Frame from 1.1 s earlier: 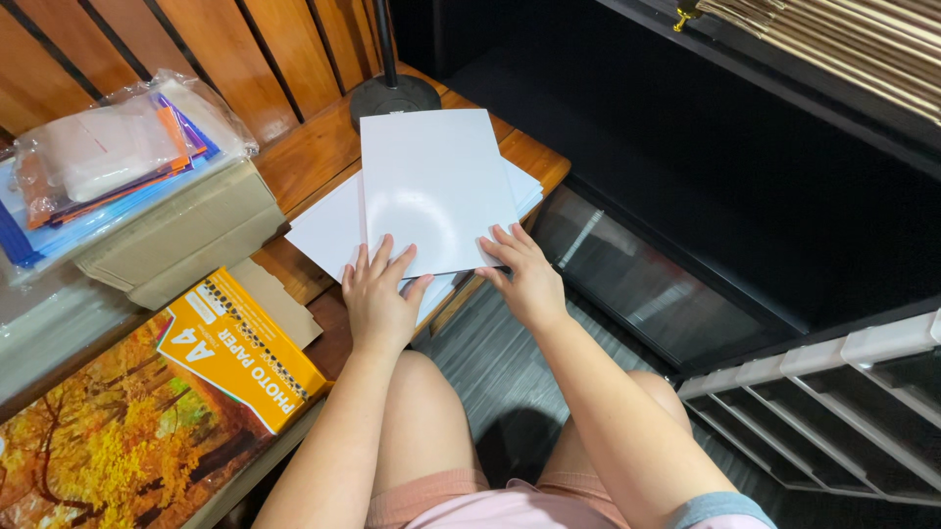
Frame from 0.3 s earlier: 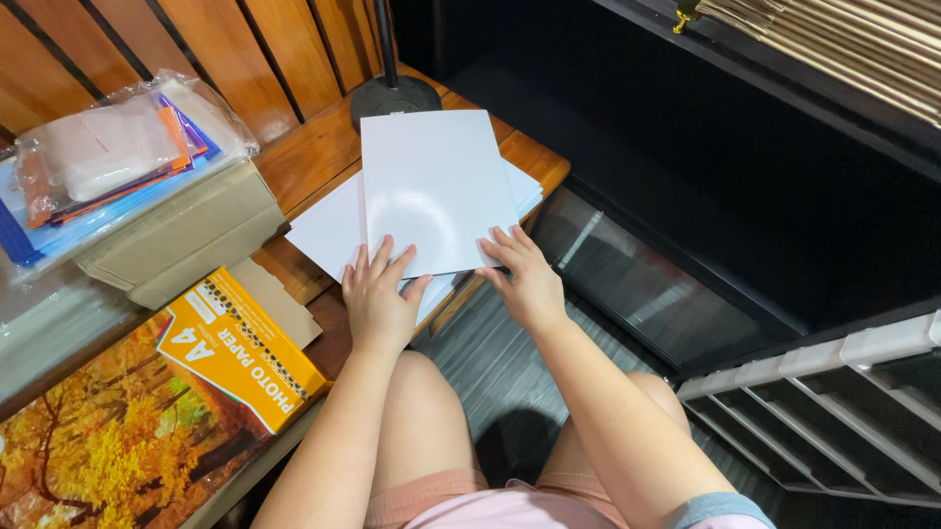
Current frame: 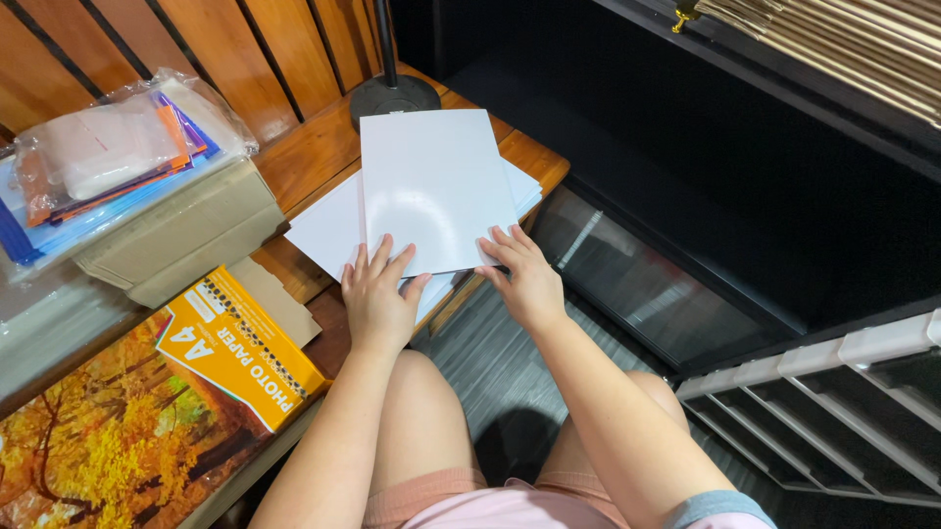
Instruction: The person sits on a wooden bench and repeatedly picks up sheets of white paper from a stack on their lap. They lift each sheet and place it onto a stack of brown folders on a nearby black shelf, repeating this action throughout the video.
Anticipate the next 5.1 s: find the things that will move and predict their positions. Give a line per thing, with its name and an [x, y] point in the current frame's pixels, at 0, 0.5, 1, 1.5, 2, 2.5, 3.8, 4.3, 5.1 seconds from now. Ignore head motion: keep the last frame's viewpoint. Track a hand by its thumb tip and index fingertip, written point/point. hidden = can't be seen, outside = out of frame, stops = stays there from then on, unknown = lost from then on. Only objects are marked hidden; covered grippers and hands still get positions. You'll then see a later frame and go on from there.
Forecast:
left hand: [429, 277]/[412, 249] [429, 277]/[412, 249] [430, 278]/[411, 249] [420, 267]/[383, 238] [424, 271]/[385, 244] [427, 279]/[383, 245] [420, 286]/[375, 246] [435, 290]/[390, 252] [440, 296]/[392, 254]
right hand: [476, 269]/[481, 244] [477, 268]/[481, 244] [477, 268]/[482, 246] [479, 259]/[488, 241] [480, 259]/[515, 229] [513, 238]/[526, 226] [529, 258]/[535, 237] [528, 249]/[533, 233] [525, 248]/[531, 246]

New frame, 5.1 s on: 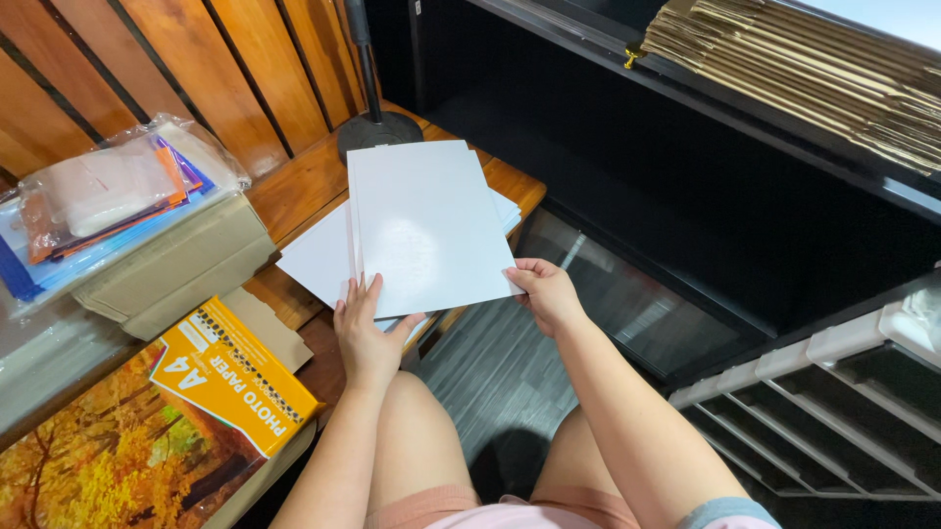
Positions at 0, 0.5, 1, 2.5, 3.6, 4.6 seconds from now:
glossy white paper sheet: [425, 225] [426, 225] [435, 220] outside outside outside
left hand: [425, 316]/[378, 279] [421, 318]/[380, 280] [411, 305]/[379, 265] outside outside outside
right hand: [505, 268]/[510, 266] [505, 271]/[510, 266] [515, 259]/[519, 242] outside outside outside

